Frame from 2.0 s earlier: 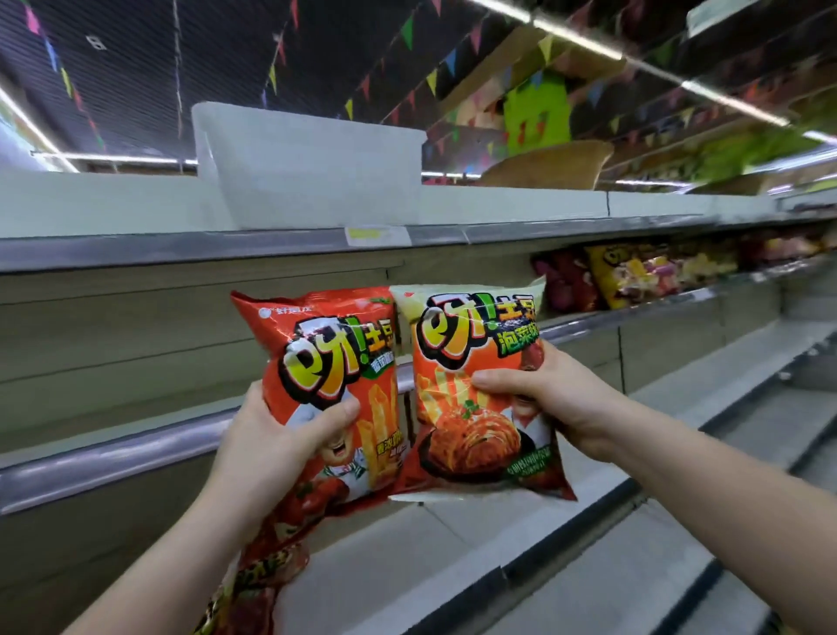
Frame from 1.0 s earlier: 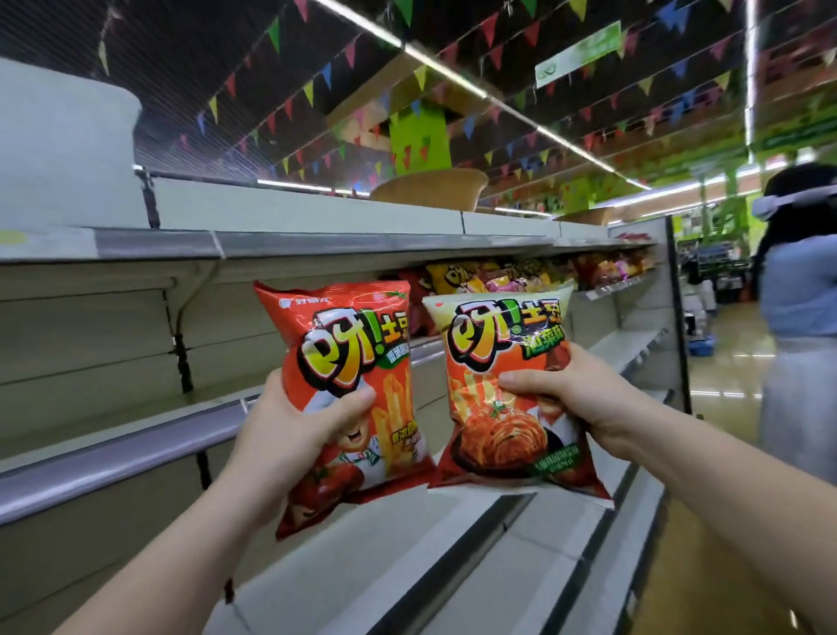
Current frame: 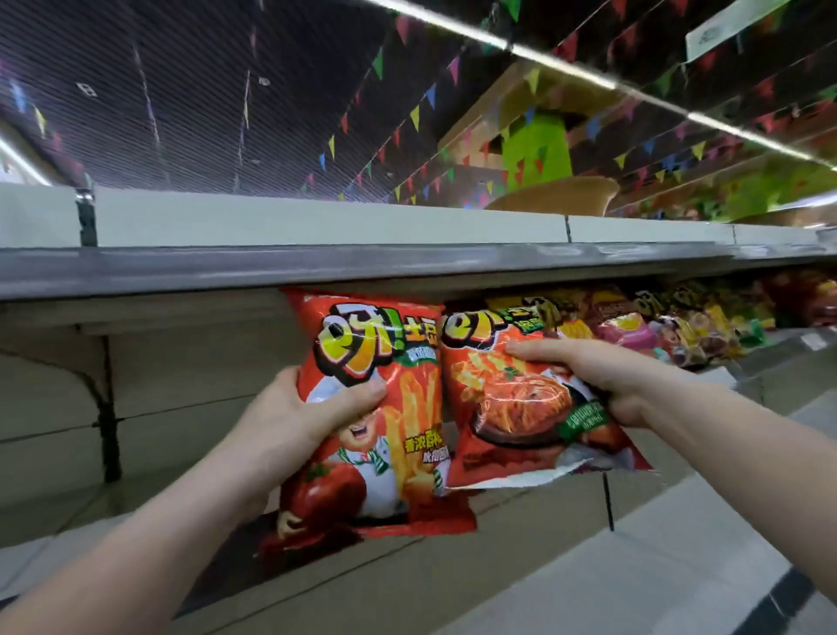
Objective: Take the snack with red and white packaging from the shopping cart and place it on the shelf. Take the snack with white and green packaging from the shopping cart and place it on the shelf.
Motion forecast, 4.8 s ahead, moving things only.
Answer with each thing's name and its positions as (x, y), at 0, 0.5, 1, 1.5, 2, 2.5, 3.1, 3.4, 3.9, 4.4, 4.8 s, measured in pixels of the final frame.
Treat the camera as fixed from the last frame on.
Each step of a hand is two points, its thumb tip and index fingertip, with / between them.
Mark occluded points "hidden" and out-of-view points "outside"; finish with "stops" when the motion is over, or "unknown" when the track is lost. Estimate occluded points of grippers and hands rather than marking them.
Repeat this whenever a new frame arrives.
red tomato potato-stick bag: (373, 419) (378, 391) (381, 406) (406, 386) (434, 369) (436, 368) (434, 367) (424, 371) (424, 371) hidden hidden
orange and white kimchi potato-stick bag: (517, 393) (460, 373) (416, 365) (447, 388) hidden hidden hidden hidden hidden hidden hidden
left hand: (407, 396)/(371, 380) (432, 366)/(372, 370) (411, 367)/(376, 389) (425, 357)/(407, 380) (448, 340)/(415, 350) (452, 345)/(437, 348) (415, 338)/(382, 332) (391, 352)/(370, 349) (104, 458)/(103, 449) unknown
right hand: (502, 361)/(503, 380) (446, 352)/(459, 364) (413, 342)/(418, 343) (424, 329)/(420, 336) (472, 354)/(467, 338) (466, 368)/(468, 343) (457, 362)/(464, 332) (449, 349)/(446, 329) (211, 468)/(172, 434) unknown

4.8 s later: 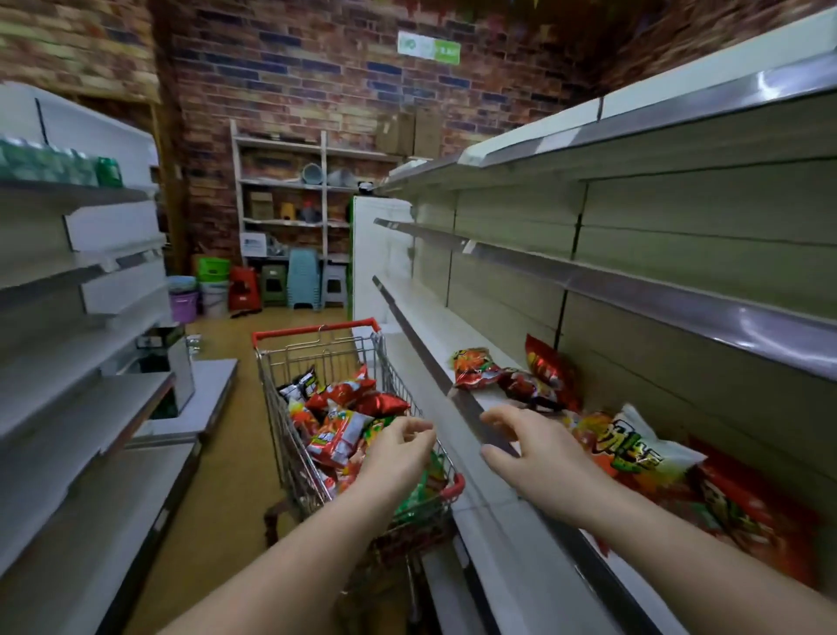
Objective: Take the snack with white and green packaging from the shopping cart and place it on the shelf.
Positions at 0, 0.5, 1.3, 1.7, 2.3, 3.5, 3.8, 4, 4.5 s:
green potato-stick bag: (377, 429) (377, 429) (377, 429) (377, 429) (377, 429) (377, 429) (375, 445) (379, 448) (384, 432)
left hand: (432, 425)/(435, 420) (384, 426)/(386, 425) (336, 414)/(336, 417) (336, 417)/(322, 418) (335, 417)/(342, 423) (357, 415)/(339, 421) (341, 421)/(313, 418) (346, 425)/(316, 421) (354, 417)/(330, 406)
right hand: (475, 437)/(470, 403) (423, 420)/(421, 405) (349, 419)/(355, 419) (348, 429)/(356, 424) (354, 421)/(363, 426) (370, 417)/(370, 421) (374, 431)/(390, 434) (367, 437)/(387, 445) (370, 435)/(383, 433)

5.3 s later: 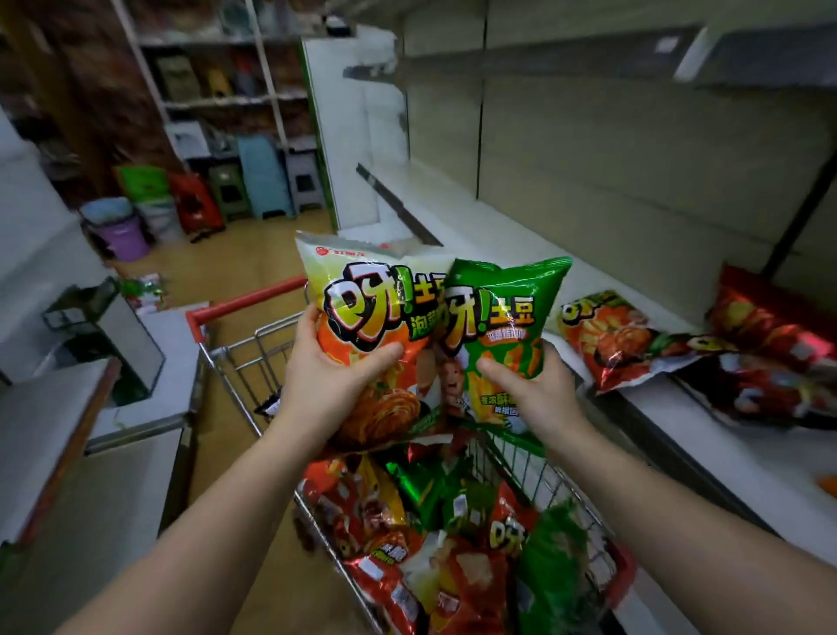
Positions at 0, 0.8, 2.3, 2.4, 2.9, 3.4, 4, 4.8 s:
orange and white kimchi potato-stick bag: (373, 343) outside hidden hidden hidden hidden hidden hidden
green potato-stick bag: (497, 351) outside hidden hidden hidden hidden hidden hidden
right hand: (477, 361)/(500, 339) outside unknown

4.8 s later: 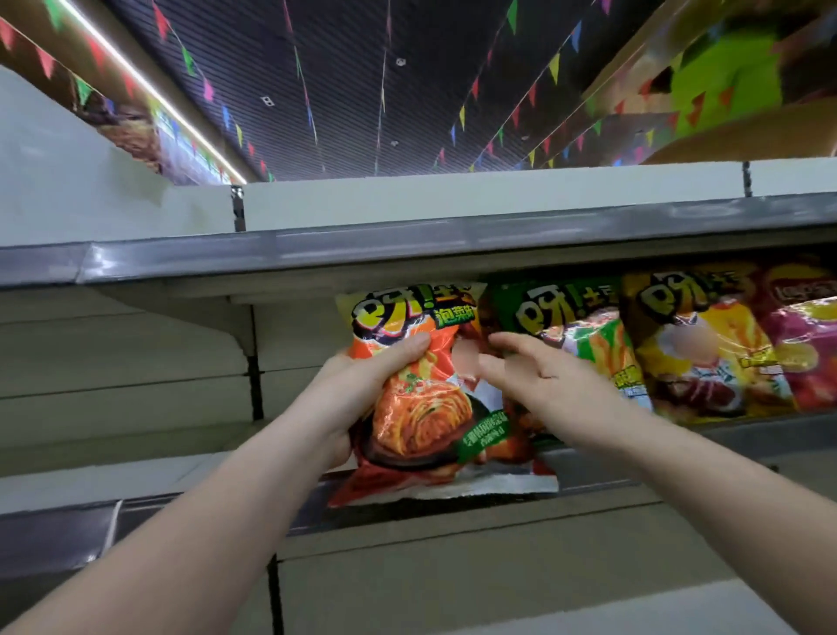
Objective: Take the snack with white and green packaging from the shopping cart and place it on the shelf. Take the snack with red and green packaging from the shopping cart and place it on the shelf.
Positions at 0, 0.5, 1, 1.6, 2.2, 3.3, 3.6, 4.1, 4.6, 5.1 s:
orange and white kimchi potato-stick bag: (425, 393) (403, 366) (419, 354) (418, 355) (422, 350) hidden hidden hidden hidden hidden
left hand: (439, 346)/(424, 363) (379, 354)/(379, 365) (415, 362)/(398, 345) (401, 346)/(403, 361) (307, 378)/(300, 368) unknown
right hand: (467, 356)/(474, 325) (422, 358)/(434, 365) (449, 352)/(461, 336) (443, 359)/(452, 332) (324, 389)/(312, 371) unknown

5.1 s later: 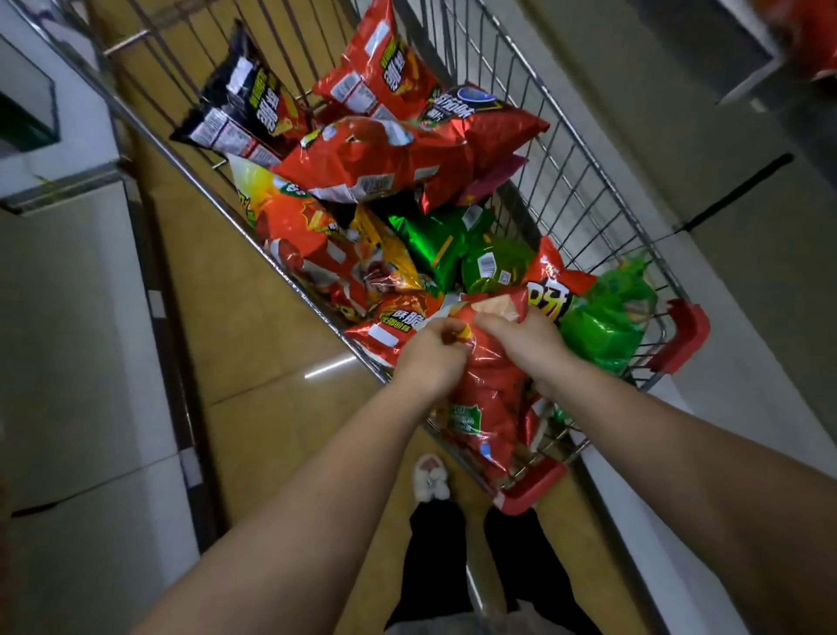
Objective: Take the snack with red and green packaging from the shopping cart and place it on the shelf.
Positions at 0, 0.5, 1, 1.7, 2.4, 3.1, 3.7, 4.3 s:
red Lay's chip bag: (487, 380) (499, 315) (487, 304) (410, 278) (436, 296) (439, 301) (417, 231) hidden
green Lay's chip bag: (604, 330) (604, 330) (604, 330) (518, 306) (530, 283) (524, 317) (553, 230) outside
left hand: (464, 341)/(464, 323) (501, 307)/(458, 288) (506, 293)/(466, 281) (439, 267)/(368, 266) (463, 285)/(393, 279) (470, 292)/(401, 283) (466, 213)/(371, 216) unknown
right hand: (469, 315)/(476, 315) (516, 259)/(508, 261) (597, 238)/(615, 218) (519, 284)/(525, 239) (554, 269)/(576, 255) (533, 323)/(534, 301) (571, 233)/(554, 202) unknown

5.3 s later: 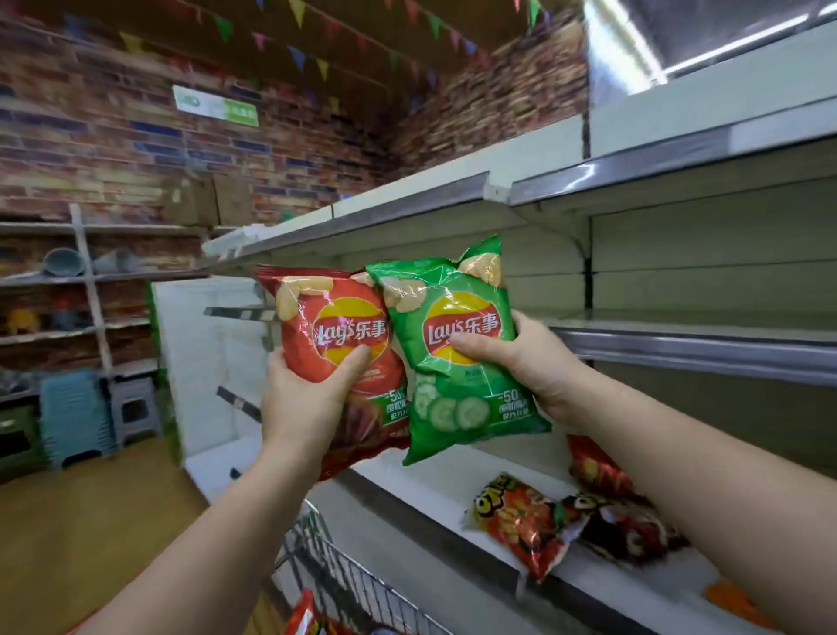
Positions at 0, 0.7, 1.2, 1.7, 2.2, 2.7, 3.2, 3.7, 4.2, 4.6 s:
red Lay's chip bag: (340, 360) outside hidden hidden hidden hidden hidden hidden hidden hidden
green Lay's chip bag: (458, 351) outside hidden hidden hidden hidden hidden hidden hidden hidden
left hand: (367, 343)/(310, 338) outside unknown
right hand: (449, 348)/(461, 324) outside unknown

